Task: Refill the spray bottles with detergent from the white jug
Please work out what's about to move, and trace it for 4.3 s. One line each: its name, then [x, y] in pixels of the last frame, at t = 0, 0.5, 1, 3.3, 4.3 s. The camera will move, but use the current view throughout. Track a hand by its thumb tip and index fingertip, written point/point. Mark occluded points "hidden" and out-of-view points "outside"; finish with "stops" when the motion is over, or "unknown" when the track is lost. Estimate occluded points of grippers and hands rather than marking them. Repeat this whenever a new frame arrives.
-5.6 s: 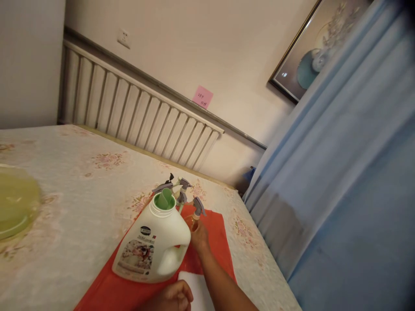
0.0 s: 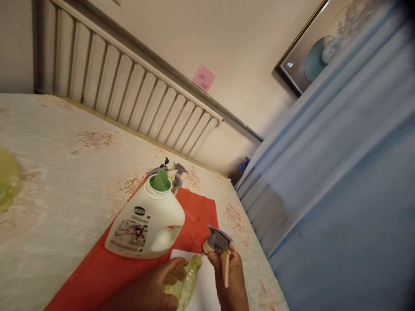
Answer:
white detergent jug: [146, 222] [146, 222] [146, 222] [137, 198] [233, 260]
grey and peach trigger spray head: [219, 243] [230, 225] [239, 210] [170, 250] [170, 250]

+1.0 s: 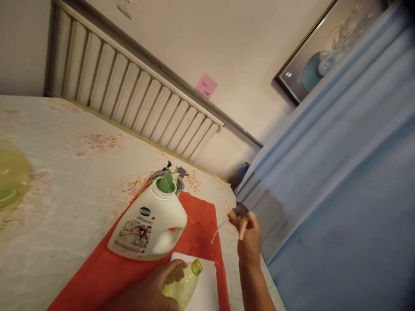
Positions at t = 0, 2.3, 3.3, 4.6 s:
white detergent jug: [149, 224] [144, 199] [234, 261] [223, 275]
clear yellow spray bottle: [182, 287] [180, 290] hidden [156, 246]
grey and peach trigger spray head: [240, 213] [171, 251] stops
left hand: outside/[186, 264] outside/[185, 283] unknown
right hand: [232, 215]/[235, 209] [163, 211]/[169, 204] [256, 267]/[260, 268] [240, 263]/[236, 263]

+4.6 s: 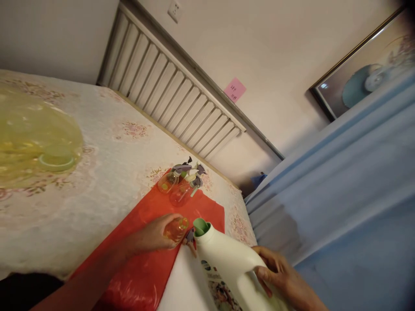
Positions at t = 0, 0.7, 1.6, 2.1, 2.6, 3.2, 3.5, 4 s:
white detergent jug: [235, 275] [236, 255] stops
clear yellow spray bottle: [174, 231] [171, 223] stops
left hand: [177, 242]/[185, 220] [172, 234]/[179, 214] [175, 233]/[180, 216] stops
right hand: [256, 268]/[248, 267] [242, 235]/[232, 229] [240, 233]/[230, 227] stops

